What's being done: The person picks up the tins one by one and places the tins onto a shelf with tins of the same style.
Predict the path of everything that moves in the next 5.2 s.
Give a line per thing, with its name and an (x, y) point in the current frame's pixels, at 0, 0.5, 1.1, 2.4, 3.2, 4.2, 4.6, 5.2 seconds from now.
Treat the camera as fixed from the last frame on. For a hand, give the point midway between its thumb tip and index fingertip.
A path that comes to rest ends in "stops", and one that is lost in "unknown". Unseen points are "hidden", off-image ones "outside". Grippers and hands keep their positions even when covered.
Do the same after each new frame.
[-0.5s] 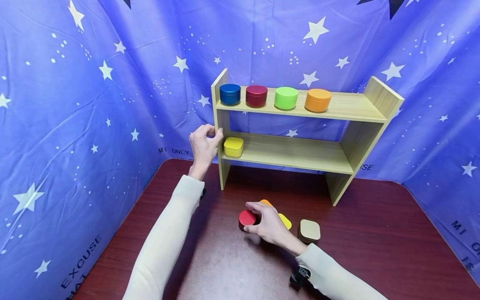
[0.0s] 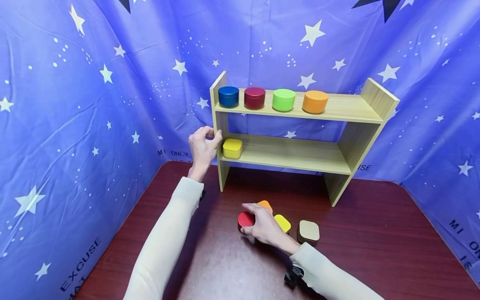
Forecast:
red round tin: (246, 222) (245, 223) (246, 222) (265, 203) (298, 179) (332, 140) (342, 125) (354, 106)
right hand: (246, 218) (246, 223) (245, 222) (266, 202) (299, 177) (332, 137) (344, 118) (358, 98)

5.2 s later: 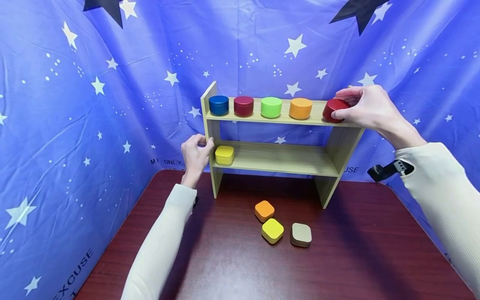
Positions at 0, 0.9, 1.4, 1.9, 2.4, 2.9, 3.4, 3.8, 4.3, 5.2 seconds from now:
right hand: (339, 104) (334, 102) (334, 105) (339, 109) (350, 120) (346, 152) (326, 183) (314, 201) (308, 220) (304, 235)

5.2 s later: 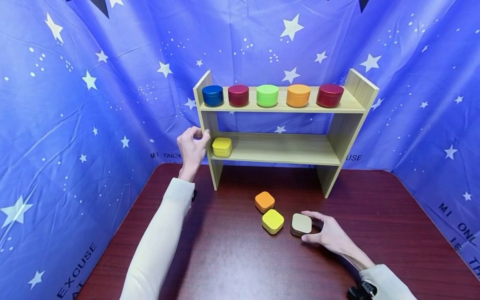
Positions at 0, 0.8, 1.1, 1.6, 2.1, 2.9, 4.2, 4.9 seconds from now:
grey-gold square tin: (301, 225) (301, 223) (301, 218) (293, 207) (278, 191) (255, 160) (245, 147) (246, 146)
right hand: (305, 226) (305, 225) (305, 219) (298, 207) (283, 192) (259, 160) (251, 146) (256, 147)

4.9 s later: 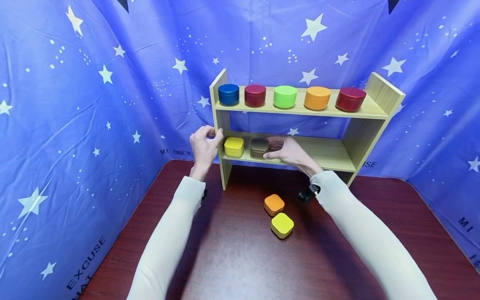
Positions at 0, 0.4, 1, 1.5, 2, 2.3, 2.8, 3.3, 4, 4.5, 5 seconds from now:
yellow square tin: (282, 226) (282, 226) (282, 226) (282, 226) (282, 226) (282, 226) (282, 226) (282, 227) (282, 226) (285, 218) (288, 206)
right hand: (269, 149) (278, 154) (292, 166) (296, 186) (293, 209) (291, 216) (287, 224) (284, 228) (285, 229) (288, 220) (290, 208)

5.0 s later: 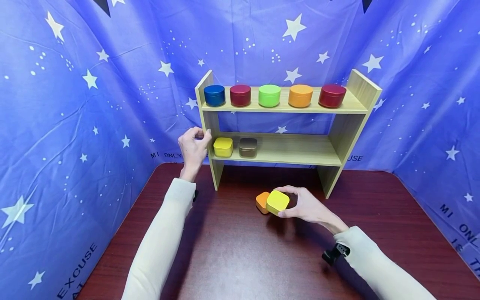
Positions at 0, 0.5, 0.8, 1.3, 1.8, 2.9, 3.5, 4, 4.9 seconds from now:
yellow square tin: (277, 203) (277, 187) (279, 174) (279, 160) (278, 152) stops
right hand: (280, 204) (280, 188) (281, 175) (281, 160) (282, 150) (283, 150) (292, 157) (296, 164) (288, 178)

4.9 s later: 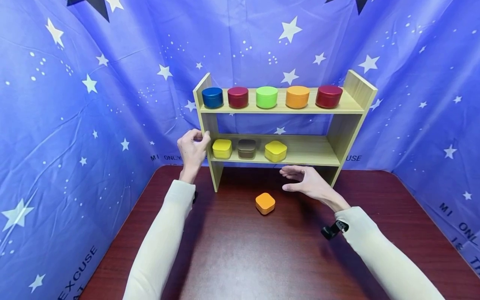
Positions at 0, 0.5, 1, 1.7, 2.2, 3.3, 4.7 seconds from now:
orange square tin: (265, 203) (265, 203) (265, 203) (264, 203) (263, 203) (271, 198) (305, 163)
right hand: (287, 178) (276, 188) (271, 196) (267, 204) (267, 205) (276, 199) (311, 163)

